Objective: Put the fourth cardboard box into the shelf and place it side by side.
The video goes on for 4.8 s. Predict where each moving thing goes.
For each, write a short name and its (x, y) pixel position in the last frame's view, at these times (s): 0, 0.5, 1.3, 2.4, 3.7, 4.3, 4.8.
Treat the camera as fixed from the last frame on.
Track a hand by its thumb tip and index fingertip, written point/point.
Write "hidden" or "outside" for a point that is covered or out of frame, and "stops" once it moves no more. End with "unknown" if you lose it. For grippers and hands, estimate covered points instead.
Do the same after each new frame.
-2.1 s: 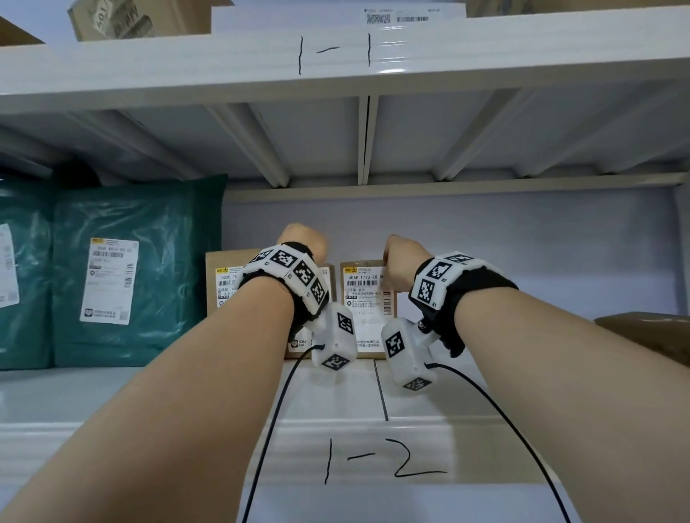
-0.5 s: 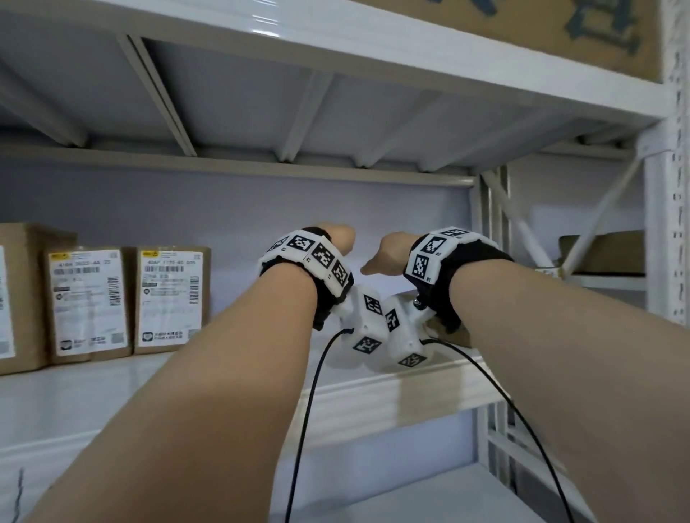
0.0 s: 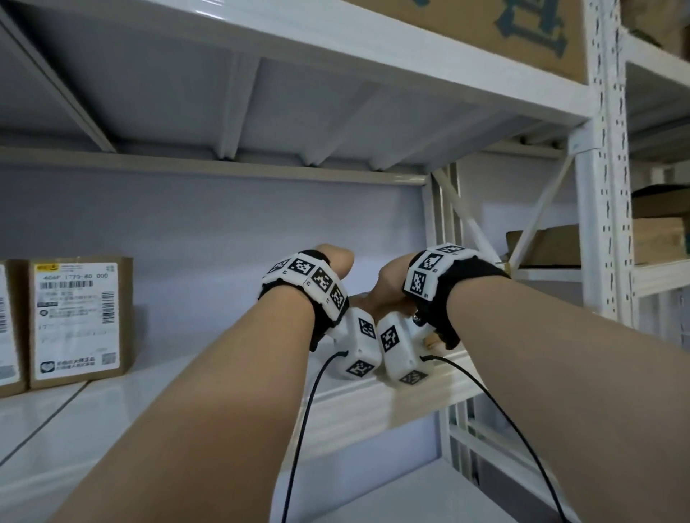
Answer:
small cardboard box with white label: (373, 306) (359, 276) (261, 279) (219, 214) (206, 298) (171, 306) (164, 307)
left hand: (342, 267)/(341, 278) (309, 263)/(310, 271) (222, 236)/(230, 220) (195, 214)/(185, 217) (178, 233)/(188, 221) (83, 242)/(123, 236) (80, 236)/(123, 237)
right hand: (372, 298)/(402, 298) (338, 264)/(349, 230) (262, 254)/(264, 239) (228, 218)/(261, 213) (206, 285)/(230, 230) (181, 287)/(192, 256) (165, 291)/(189, 246)

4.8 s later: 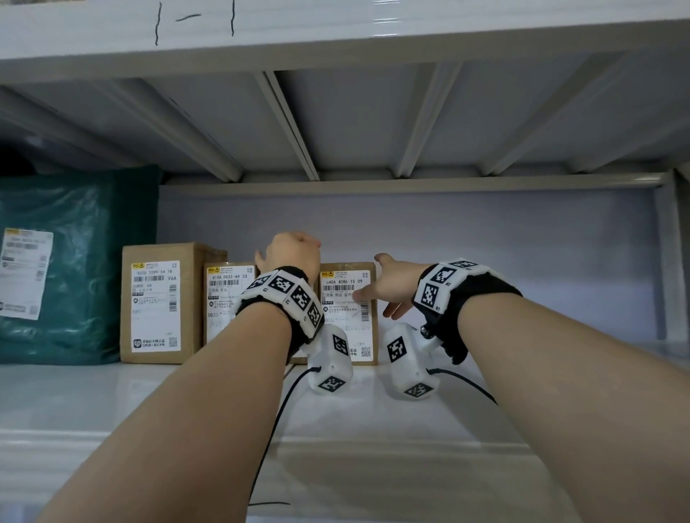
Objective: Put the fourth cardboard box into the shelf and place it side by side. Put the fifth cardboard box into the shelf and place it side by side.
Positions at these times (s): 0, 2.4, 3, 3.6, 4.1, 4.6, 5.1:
small cardboard box with white label: (349, 312) hidden (370, 316) stops
small cardboard box with white label: hidden outside (580, 309) (468, 310) (412, 310) (403, 312) (403, 312)
left hand: (298, 247)/(326, 248) outside (570, 289)/(558, 290) (455, 247)/(460, 242) (375, 224)/(394, 221) (368, 249)/(385, 252) (367, 255)/(388, 258)
right hand: (351, 298)/(370, 258) outside (577, 268)/(581, 263) (471, 295)/(473, 269) (420, 298)/(424, 270) (409, 299)/(415, 262) (409, 299)/(420, 255)

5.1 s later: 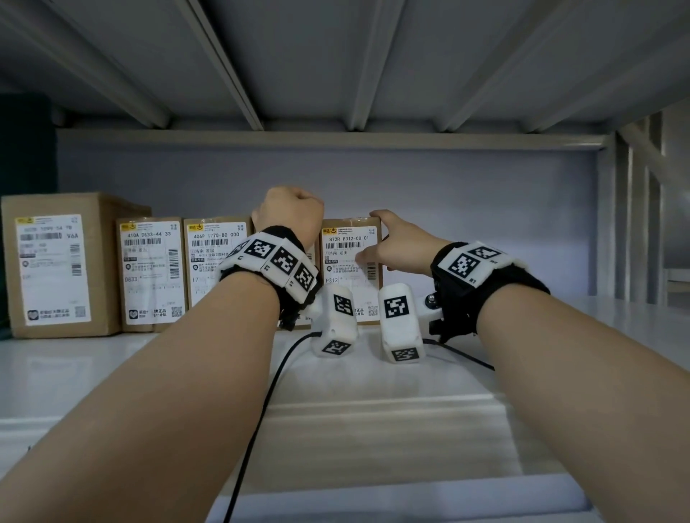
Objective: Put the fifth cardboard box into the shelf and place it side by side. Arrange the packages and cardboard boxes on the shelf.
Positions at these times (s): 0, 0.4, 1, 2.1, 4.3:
small cardboard box with white label: (351, 271) (351, 271) (353, 271) (356, 255) (356, 255)
left hand: (310, 207)/(334, 211) (308, 207)/(327, 213) (316, 210)/(337, 223) (320, 207)/(342, 211) (47, 205)/(78, 203)
right hand: (357, 256)/(371, 212) (358, 256)/(374, 209) (358, 258)/(376, 208) (351, 228)/(383, 197) (111, 235)/(140, 225)

